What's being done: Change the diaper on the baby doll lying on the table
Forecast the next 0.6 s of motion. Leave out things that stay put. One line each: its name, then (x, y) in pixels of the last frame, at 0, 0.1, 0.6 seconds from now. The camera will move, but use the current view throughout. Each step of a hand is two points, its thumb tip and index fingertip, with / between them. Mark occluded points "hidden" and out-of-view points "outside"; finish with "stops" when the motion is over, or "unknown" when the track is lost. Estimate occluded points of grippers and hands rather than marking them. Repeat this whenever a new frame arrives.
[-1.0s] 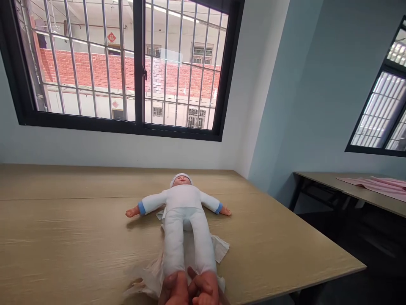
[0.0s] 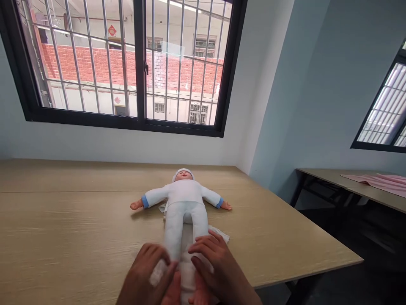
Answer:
left hand: (176, 272)/(167, 276) (186, 259)/(187, 248) (162, 252)/(170, 249)
right hand: (195, 260)/(188, 259) (188, 258)/(181, 252) (211, 250)/(190, 246)

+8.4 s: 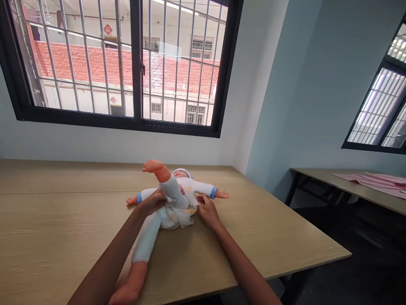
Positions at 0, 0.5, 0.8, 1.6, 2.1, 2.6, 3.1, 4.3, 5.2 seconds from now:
left hand: (170, 203)/(184, 191) (175, 203)/(184, 201) (171, 209)/(181, 207) (186, 249)/(204, 234) (186, 235)/(198, 218) (193, 229)/(190, 224) (197, 247)/(198, 235) (197, 249)/(199, 243) (205, 201)/(201, 206)
right hand: (199, 204)/(194, 202) (197, 199)/(198, 200) (190, 226)/(191, 224) (194, 211)/(190, 207) (202, 196)/(200, 202) (197, 206)/(195, 201) (201, 205)/(206, 202) (216, 217)/(219, 216) (215, 204)/(217, 204)

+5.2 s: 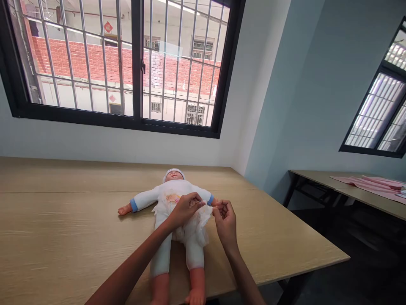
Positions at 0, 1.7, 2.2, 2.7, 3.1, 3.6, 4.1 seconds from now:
white diaper with colorful waistband: (175, 209) (183, 215) (182, 223) (182, 234) (180, 230) (178, 211) (179, 209)
left hand: (205, 203)/(201, 208) (183, 223)/(190, 205) (194, 261)/(212, 271) (194, 231)/(203, 227) (190, 236)/(203, 226) (204, 290)/(213, 265) (188, 229)/(186, 228)

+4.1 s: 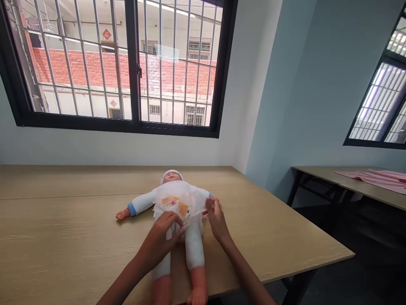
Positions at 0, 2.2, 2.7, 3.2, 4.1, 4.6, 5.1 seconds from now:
left hand: (185, 229)/(183, 228) (168, 201)/(165, 195) (168, 198)/(161, 200) (163, 206)/(163, 202) (193, 244)/(205, 228) (197, 251)/(201, 246) (196, 262)/(205, 253)
right hand: (206, 200)/(205, 199) (196, 192)/(194, 193) (194, 193)/(197, 201) (193, 192)/(197, 200) (197, 211)/(202, 215) unknown

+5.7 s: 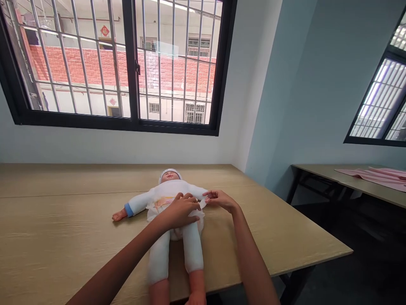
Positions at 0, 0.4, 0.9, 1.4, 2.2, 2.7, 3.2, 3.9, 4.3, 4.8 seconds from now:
left hand: (200, 216)/(202, 215) (191, 205)/(194, 207) (190, 205)/(194, 203) (190, 205)/(193, 206) (198, 212)/(199, 209) (198, 211)/(200, 208) (199, 209)/(196, 204) (197, 209)/(200, 208) (201, 204)/(197, 207) (197, 198)/(195, 203)
right hand: (205, 203)/(203, 198) (204, 208)/(205, 202) (195, 213)/(191, 201) (200, 220)/(201, 205) (202, 201)/(200, 196) (201, 196)/(201, 189) (204, 193)/(206, 182) (204, 194)/(201, 183) (203, 187)/(206, 182) (204, 186)/(207, 182)

